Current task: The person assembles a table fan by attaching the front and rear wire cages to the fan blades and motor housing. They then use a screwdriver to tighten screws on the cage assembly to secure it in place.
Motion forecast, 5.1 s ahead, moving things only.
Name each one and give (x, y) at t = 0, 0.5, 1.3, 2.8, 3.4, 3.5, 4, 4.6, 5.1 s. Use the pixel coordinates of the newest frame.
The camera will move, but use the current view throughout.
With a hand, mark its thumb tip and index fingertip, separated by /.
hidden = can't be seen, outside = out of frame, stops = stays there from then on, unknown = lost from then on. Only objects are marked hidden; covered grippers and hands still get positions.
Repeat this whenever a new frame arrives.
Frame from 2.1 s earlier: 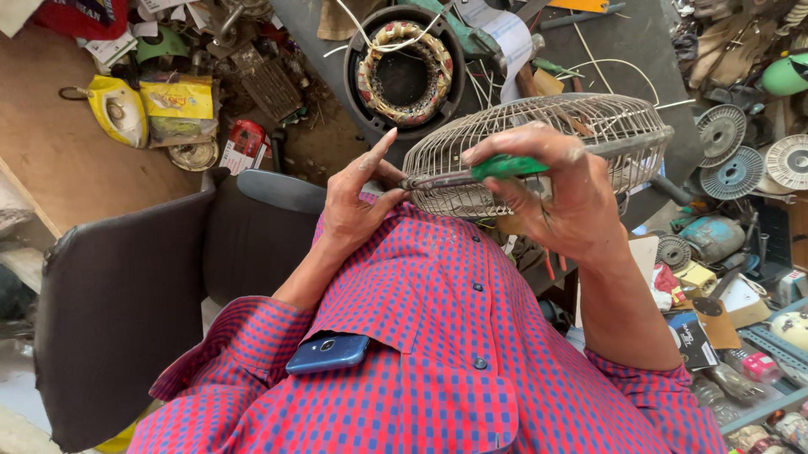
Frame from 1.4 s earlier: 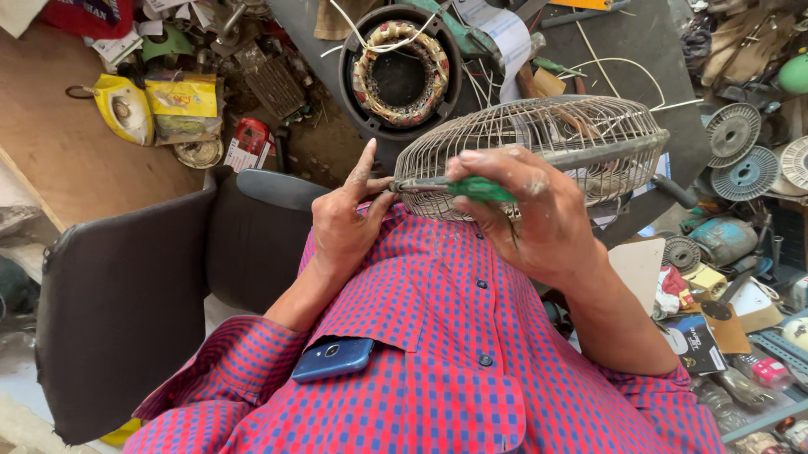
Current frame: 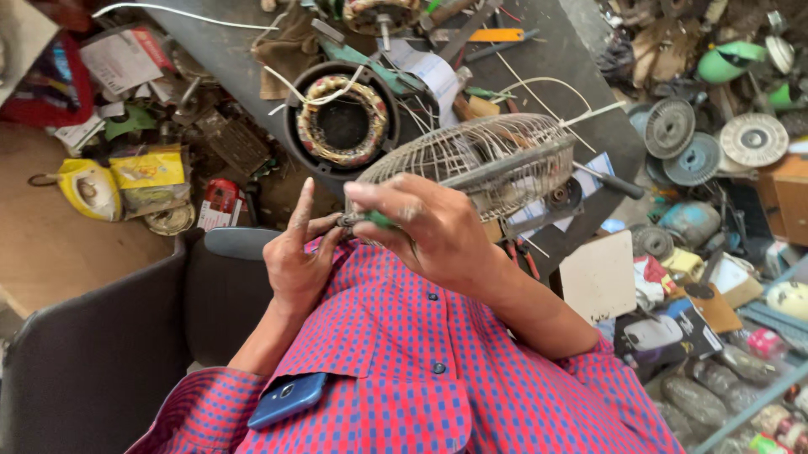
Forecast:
green-handled screwdriver: (374, 219) hidden hidden (397, 201) (395, 205) (387, 209) (379, 208) (384, 206) (388, 209)
left hand: (341, 229)/(309, 180) (342, 229)/(309, 182) (343, 226)/(306, 179) (346, 221)/(316, 172) (349, 218)/(319, 169) stops
right hand: (356, 229)/(353, 183) (366, 232)/(358, 198) (364, 235)/(361, 192) (390, 210)/(400, 179) (378, 217)/(388, 175) (375, 220)/(375, 185) (362, 223)/(368, 177) (357, 223)/(375, 181) (378, 215)/(380, 187)

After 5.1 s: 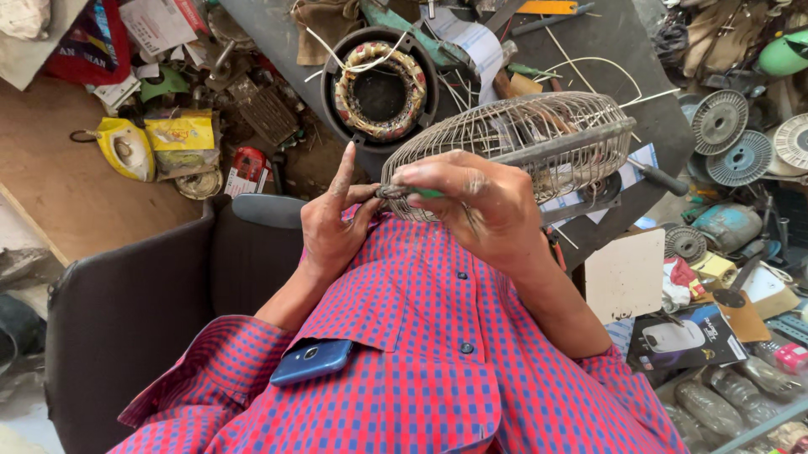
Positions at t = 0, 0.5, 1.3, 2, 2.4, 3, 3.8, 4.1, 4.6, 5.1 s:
right hand: (408, 198)/(415, 168) (415, 202)/(412, 171) (409, 194)/(430, 158) (408, 202)/(432, 160) (416, 206)/(409, 175) (402, 207)/(409, 166) (407, 211)/(414, 168) (402, 212)/(431, 157) (422, 208)/(422, 173) (417, 216)/(418, 178)

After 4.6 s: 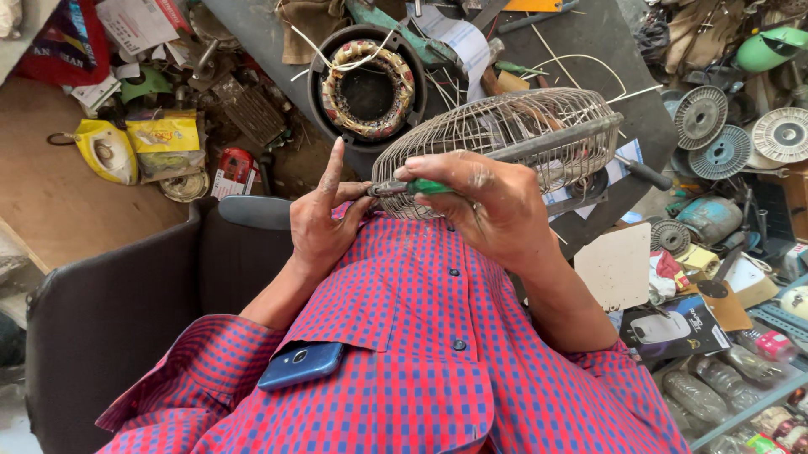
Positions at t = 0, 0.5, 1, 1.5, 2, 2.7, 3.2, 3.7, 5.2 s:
green-handled screwdriver: (420, 187) (410, 194) (396, 197) (388, 201) (505, 192) (575, 236) (585, 228) (620, 195) (620, 195)
table fan with wire cage: (496, 151) (499, 154) (501, 153) (498, 151) (494, 147) (496, 148) (547, 113) stops
white power cord: hidden hidden hidden hidden hidden (475, 224) (475, 224) (475, 224) (490, 254)
left hand: (371, 198)/(337, 140) (371, 199)/(337, 142) (371, 199)/(335, 141) (369, 198)/(335, 140) (369, 196)/(333, 139) (397, 198)/(387, 149) outside outside (493, 244)/(488, 227)
right hand: (414, 197)/(412, 161) (408, 205)/(407, 165) (392, 198)/(399, 153) (400, 199)/(401, 165) (506, 199)/(576, 155) (579, 243)/(580, 241) (553, 235)/(576, 227) (548, 248)/(550, 238) (462, 284)/(456, 268)

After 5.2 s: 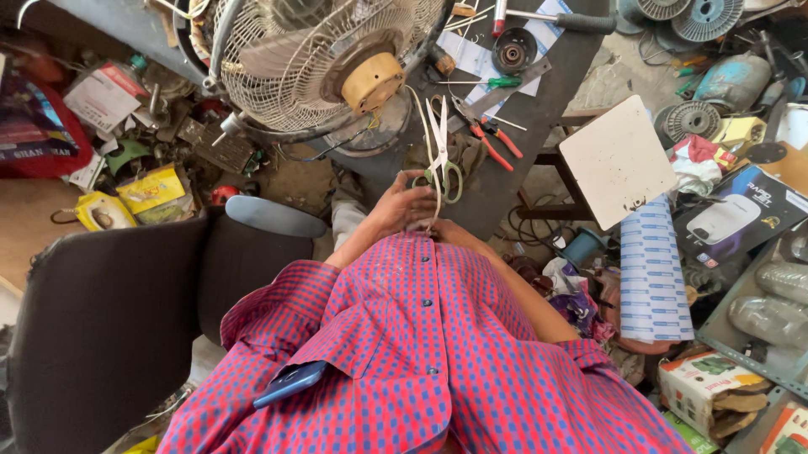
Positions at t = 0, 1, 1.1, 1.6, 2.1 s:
white power cord: (437, 202) (492, 239) (483, 237) (489, 207) (485, 156)
left hand: (426, 190)/(424, 175) (405, 188)/(416, 188) (409, 191)/(409, 195) (505, 192)/(501, 174) (513, 150)/(528, 120)
right hand: (420, 243)/(413, 229) (630, 256)/(645, 248) (631, 257)/(639, 248) (504, 197)/(523, 168) (494, 197)/(509, 182)

